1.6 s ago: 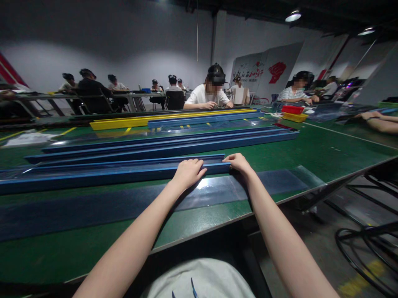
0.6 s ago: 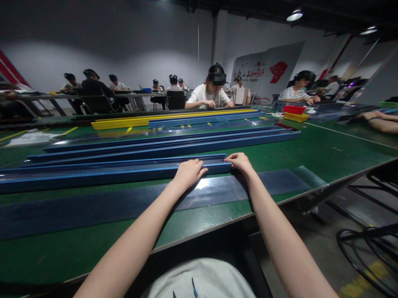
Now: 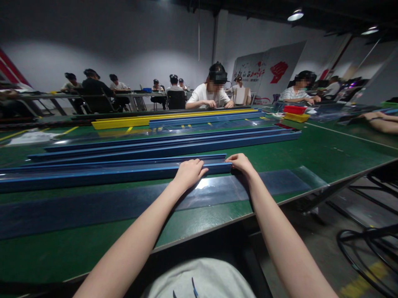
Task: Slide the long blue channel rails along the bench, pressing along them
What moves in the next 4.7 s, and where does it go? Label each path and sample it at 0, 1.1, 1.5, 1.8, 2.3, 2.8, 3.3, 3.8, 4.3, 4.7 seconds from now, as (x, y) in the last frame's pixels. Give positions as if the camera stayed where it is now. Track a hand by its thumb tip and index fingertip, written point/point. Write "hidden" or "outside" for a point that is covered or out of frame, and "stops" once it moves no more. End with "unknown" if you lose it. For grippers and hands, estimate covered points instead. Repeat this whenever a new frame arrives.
long blue channel rail: (113, 172) (112, 172) (111, 173) (110, 173) (110, 173) (110, 172) (109, 173) (103, 174) stops
left hand: (207, 170)/(201, 169) (206, 170)/(201, 167) (202, 170)/(199, 167) (194, 170)/(191, 168) (195, 170)/(191, 169) (196, 170)/(190, 169) (196, 170)/(191, 169) (194, 171)/(188, 169) (185, 171)/(181, 169) (185, 171)/(182, 169)
right hand: (228, 163)/(226, 163) (220, 154)/(223, 164) (221, 154)/(223, 163) (221, 153)/(223, 163) (222, 154)/(224, 163) (219, 155)/(223, 163) (210, 156)/(214, 164) (200, 154)/(204, 161) stops

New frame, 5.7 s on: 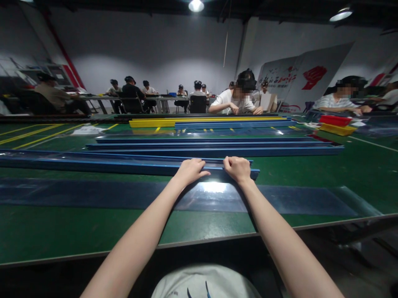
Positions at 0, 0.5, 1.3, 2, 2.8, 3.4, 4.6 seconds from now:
right hand: (227, 158)/(227, 165) (238, 158)/(238, 166) (238, 158)/(238, 166) (237, 158)/(238, 166) (237, 158)/(238, 165) (237, 158)/(237, 165) (234, 159)/(235, 166)

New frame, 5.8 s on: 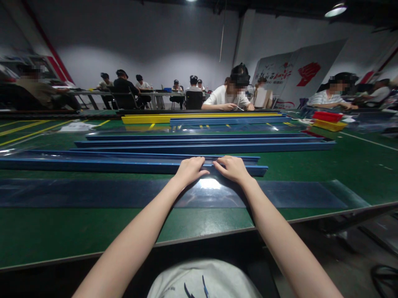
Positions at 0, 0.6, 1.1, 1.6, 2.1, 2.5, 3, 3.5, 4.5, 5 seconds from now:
long blue channel rail: (137, 166) (137, 166) (141, 165) (145, 164) (146, 164) (147, 164) (151, 165) stops
right hand: (213, 163)/(217, 166) (214, 168)/(217, 170) (221, 167)/(225, 170) (228, 166)/(232, 168) (216, 169)/(222, 168) (217, 168)/(222, 169) (224, 168)/(230, 170) (222, 169)/(225, 169) (221, 169)/(220, 165) (221, 169)/(219, 164)

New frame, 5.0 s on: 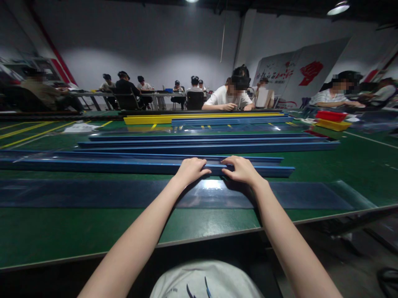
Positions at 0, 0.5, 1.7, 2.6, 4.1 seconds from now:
right hand: (223, 170)/(221, 164) (223, 170)/(221, 164) (223, 169)/(221, 165) (223, 169)/(221, 165) (216, 164)/(222, 167)

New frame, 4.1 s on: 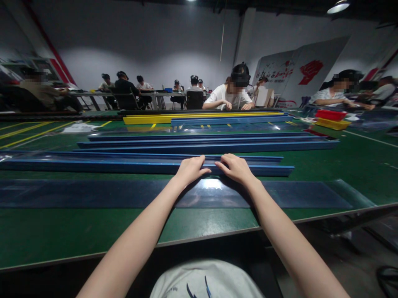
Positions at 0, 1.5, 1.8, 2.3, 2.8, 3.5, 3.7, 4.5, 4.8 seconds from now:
long blue channel rail: (153, 165) (161, 165) (161, 166) (162, 166) (165, 165) (169, 165) stops
right hand: (216, 164)/(221, 167) (240, 152)/(240, 161) (237, 153)/(239, 162) (224, 155)/(227, 162) (231, 155)/(232, 162) (238, 155)/(239, 161) (237, 154)/(239, 161) (228, 155)/(230, 163) (228, 154)/(230, 163)

